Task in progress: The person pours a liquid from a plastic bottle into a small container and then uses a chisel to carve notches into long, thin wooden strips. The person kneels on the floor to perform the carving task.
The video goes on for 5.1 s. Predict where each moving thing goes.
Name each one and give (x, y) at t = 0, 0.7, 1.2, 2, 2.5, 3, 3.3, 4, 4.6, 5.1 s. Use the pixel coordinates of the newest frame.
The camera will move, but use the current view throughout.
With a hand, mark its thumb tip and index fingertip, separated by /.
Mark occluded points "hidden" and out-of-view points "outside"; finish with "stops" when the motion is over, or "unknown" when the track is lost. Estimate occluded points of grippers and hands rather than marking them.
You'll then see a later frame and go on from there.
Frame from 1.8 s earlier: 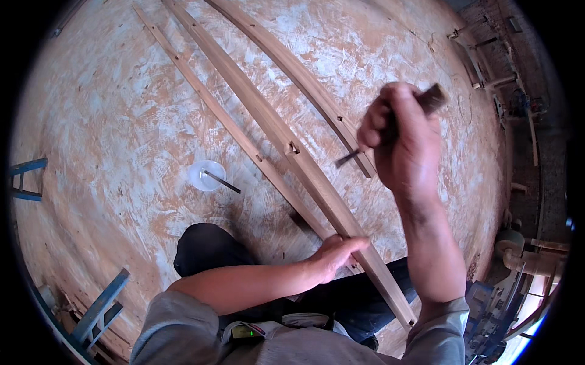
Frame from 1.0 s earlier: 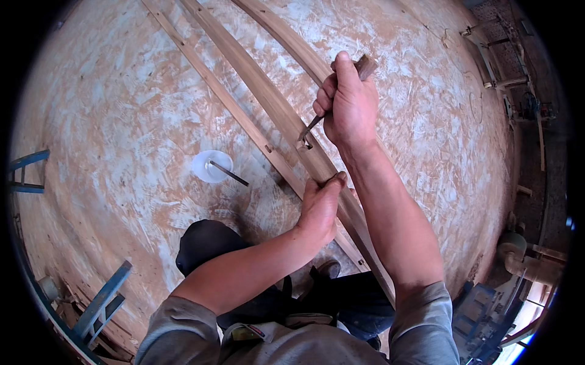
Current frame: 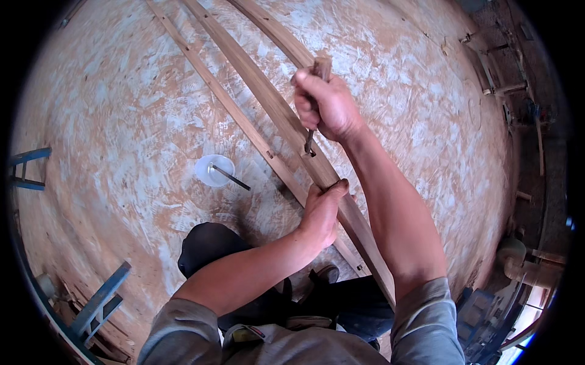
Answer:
wood-handled chisel: (315, 103) (330, 139) (316, 123) (462, 218) (378, 132) (369, 132) (371, 133) (350, 125) (371, 134) (330, 195)
long notched wooden strip: (289, 126) (271, 98) (272, 84) (301, 167) (330, 184) (330, 187) (332, 187) (335, 191) (336, 186) (337, 182)
left hand: (345, 183)/(343, 180) (340, 184)/(340, 176) (383, 223)/(387, 220) (310, 144)/(313, 154) (349, 192)/(343, 188) (350, 192)/(345, 189) (351, 195)/(348, 190) (353, 203)/(346, 189) (357, 199)/(354, 187) (356, 192)/(353, 176)
right hand: (298, 71)/(301, 88) (301, 122)/(306, 133) (300, 128)/(329, 132) (456, 209)/(448, 214) (397, 81)/(380, 98) (387, 86)/(373, 106) (391, 88)/(380, 108) (334, 88)/(339, 114) (353, 129)/(344, 143) (307, 185)/(320, 177)

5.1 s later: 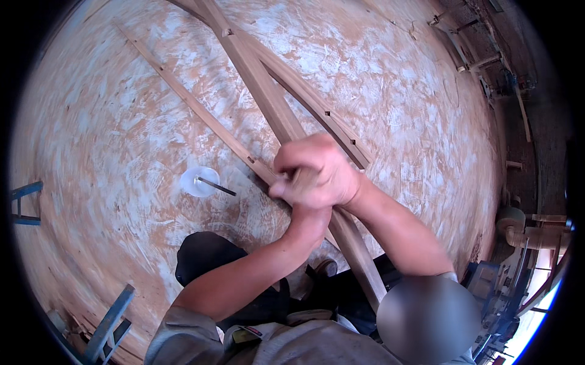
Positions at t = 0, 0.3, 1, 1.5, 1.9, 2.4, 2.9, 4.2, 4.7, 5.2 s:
wood-handled chisel: (300, 182) (355, 96) (357, 181) (381, 33) (306, 25) (308, 26) (261, 27) (414, 268) (421, 241) (425, 215)
long notched wooden strip: (313, 173) (313, 184) (239, 56) (246, 154) (217, 182) (180, 146) (208, 142) (273, 175) (255, 157) (294, 98)
left hand: (332, 181)/(328, 165) (328, 189)/(326, 180) (256, 82)/(272, 86) (300, 128)/(296, 121) (293, 129)/(290, 123) (310, 142)/(295, 126) (315, 151)/(296, 134) (276, 118)/(268, 123) (257, 111)/(257, 117) (279, 103)/(286, 103)
right hand: (276, 177)/(288, 167) (325, 85)/(330, 99) (339, 197)/(341, 198) outside outside outside outside/(255, 1) (398, 274)/(412, 275) (405, 316)/(404, 310) (416, 219)/(427, 215)

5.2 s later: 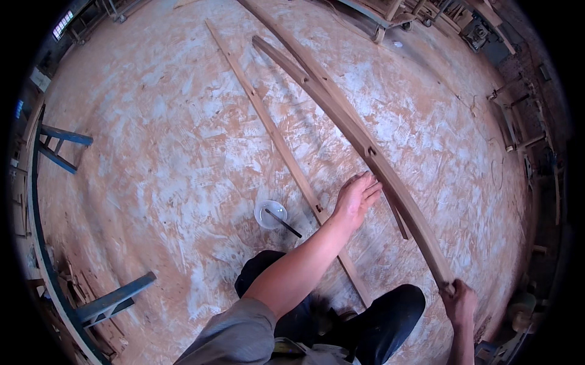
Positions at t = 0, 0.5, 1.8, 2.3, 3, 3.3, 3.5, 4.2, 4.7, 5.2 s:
wood-handled chisel: (451, 290) (374, 210) (407, 244) (391, 229) (449, 288) (475, 261) (457, 257) (417, 296) (463, 268) (448, 259)
long notched wooden strip: (388, 178) (348, 143) (387, 187) stops
long curved notched wooden strip: (331, 99) (331, 99) (391, 154) (388, 157) (342, 161) (345, 158) (344, 156) (349, 159) stops
left hand: (369, 174)/(372, 173) (391, 243)/(391, 230) (388, 250)/(387, 240) (388, 251)/(386, 244) (361, 167)/(365, 178) (359, 171)/(371, 185) (356, 172)/(370, 185) (364, 170)/(374, 180) (362, 173)/(371, 184) (362, 174)/(373, 188)
right hand: (443, 292)/(452, 290) (371, 215)/(378, 214) (406, 230)/(409, 231) (390, 234)/(395, 230) (438, 282)/(440, 287) (503, 247)/(488, 241) (465, 242)/(451, 247) (387, 310)/(401, 291) (481, 268)/(474, 247) (448, 254)/(445, 250)

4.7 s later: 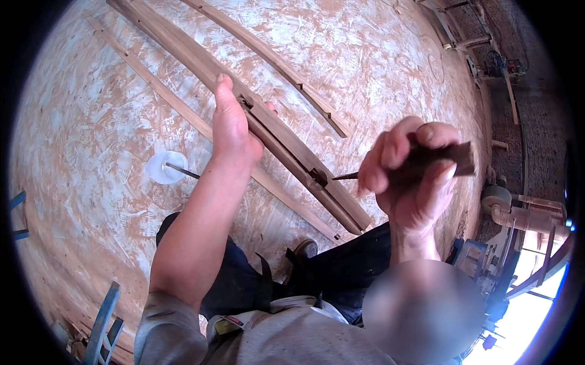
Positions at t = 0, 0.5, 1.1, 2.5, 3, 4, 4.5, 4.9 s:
wood-handled chisel: (409, 168) (376, 155) (375, 62) (359, 130) (316, 122) (309, 144) (394, 275) (424, 122)
long curved notched wooden strip: (212, 71) (211, 70) (210, 65) (237, 95) (237, 102) (205, 62) (204, 76) (245, 111)
left hand: (221, 77)/(247, 87) (222, 79)/(251, 91) (223, 88)/(257, 90) (267, 104)/(273, 111) (266, 110)/(270, 114) (277, 111)/(283, 111) (206, 61)/(224, 68) (306, 152)/(308, 154)
right hand: (448, 164)/(422, 126) (371, 146)/(365, 141) (436, 17)/(371, 13) (399, 80)/(372, 102) (317, 66)/(316, 99) (297, 163)/(322, 150) (387, 288)/(402, 272) (479, 77)/(455, 94)

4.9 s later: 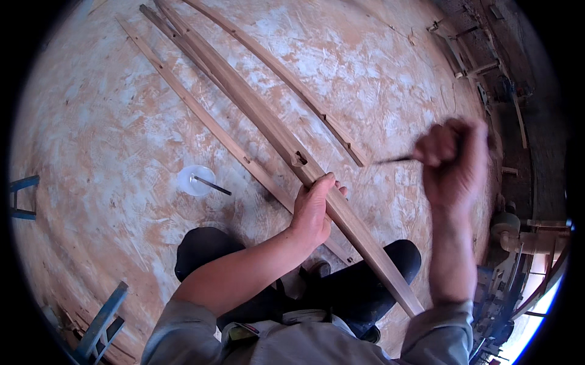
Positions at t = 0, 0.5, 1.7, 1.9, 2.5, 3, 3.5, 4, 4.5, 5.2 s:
wood-handled chisel: (430, 153) (338, 134) (331, 132) (336, 137) (320, 148) (331, 120) (351, 170) (458, 202) (356, 143) (346, 133)
long curved notched wooden strip: (279, 137) (277, 140) (278, 140) (277, 138) (277, 136) (264, 117) (272, 103) (290, 174) (306, 174) (307, 174)
left hand: (330, 177)/(331, 179) (331, 188)/(331, 189) (333, 191)/(333, 190) (333, 191)/(333, 188) (326, 178)/(334, 176) (337, 198)/(337, 189) (303, 172)/(309, 174) (295, 156)/(295, 159) (322, 176)/(320, 173) (324, 177)/(321, 173)
right hand: (474, 114)/(455, 130) (363, 95)/(339, 107) (334, 93)/(328, 105) (339, 101)/(331, 108) (287, 148)/(296, 148) (309, 121)/(325, 130) (340, 191)/(349, 168) (460, 186)/(444, 201) (371, 122)/(354, 132) (357, 114)/(345, 126)

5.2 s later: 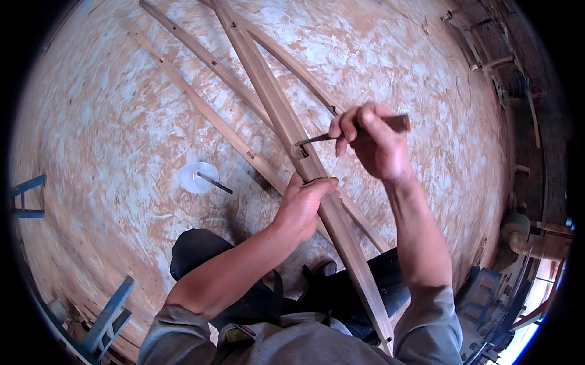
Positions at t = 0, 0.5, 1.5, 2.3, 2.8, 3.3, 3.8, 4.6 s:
wood-handled chisel: (355, 132) (349, 104) (380, 148) (440, 170) (369, 232) (406, 270) (352, 65) (338, 41)
long curved notched wooden strip: (313, 173) (318, 175) (328, 172) (328, 173) (306, 127) (298, 155) (311, 149) (304, 147)
left hand: (330, 178)/(328, 172) (339, 185)/(332, 175) (352, 188)/(345, 165) (346, 188)/(334, 176) (334, 172)/(338, 165) (289, 113)/(289, 117) (340, 173)/(342, 175) (342, 183)/(340, 177)
right hand: (367, 111)/(353, 124) (343, 67)/(352, 96) (398, 117)/(374, 132) (418, 151)/(417, 154) (341, 250)/(361, 220) (394, 269)/(401, 258) (381, 35)/(356, 49) (369, 16)/(337, 37)

